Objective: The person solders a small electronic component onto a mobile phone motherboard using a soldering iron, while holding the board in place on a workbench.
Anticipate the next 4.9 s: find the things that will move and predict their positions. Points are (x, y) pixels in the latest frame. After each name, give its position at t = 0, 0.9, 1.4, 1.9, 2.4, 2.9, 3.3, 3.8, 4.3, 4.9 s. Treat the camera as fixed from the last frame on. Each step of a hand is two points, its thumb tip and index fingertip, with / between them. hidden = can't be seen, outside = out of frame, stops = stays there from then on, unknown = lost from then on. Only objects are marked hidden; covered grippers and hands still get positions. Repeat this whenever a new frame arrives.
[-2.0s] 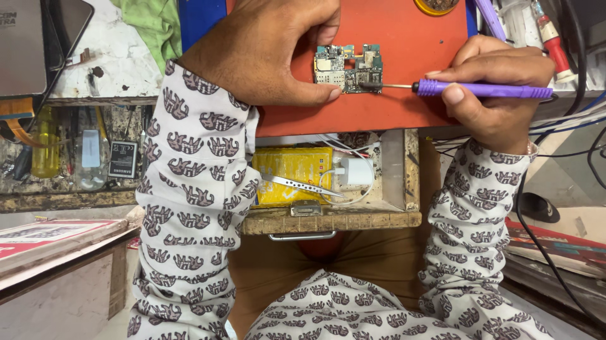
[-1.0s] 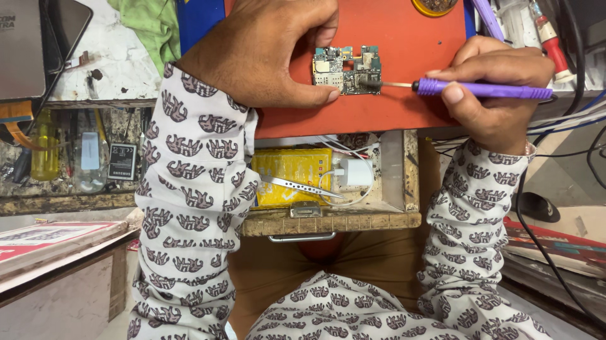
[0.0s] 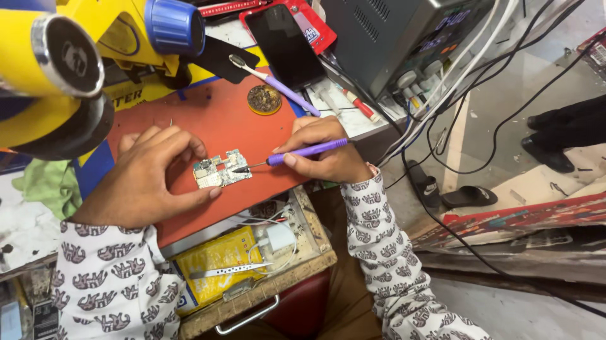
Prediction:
purple soldering iron: (298, 153) (300, 159) (306, 151) (301, 149) (300, 148) (314, 177) (310, 178) (294, 191) (289, 193) (289, 198)
phone motherboard: (222, 170) (215, 175) (211, 176) (210, 176) (212, 182) (211, 180) (206, 186) (205, 189) (207, 189) (210, 190)
left hand: (216, 195)/(201, 162) (209, 198)/(193, 168) (206, 198)/(188, 168) (206, 200)/(189, 167) (206, 205)/(188, 174) (208, 202)/(186, 173) (214, 229)/(205, 158) (216, 237)/(202, 164) (216, 236)/(204, 165) (213, 230)/(204, 167)
right hand: (286, 160)/(280, 154) (288, 162)/(279, 148) (290, 160)/(288, 151) (287, 159)/(282, 148) (285, 158)/(280, 146) (291, 177)/(287, 164) (288, 176)/(290, 165) (270, 185)/(271, 175) (265, 188)/(267, 179) (267, 190)/(265, 180)

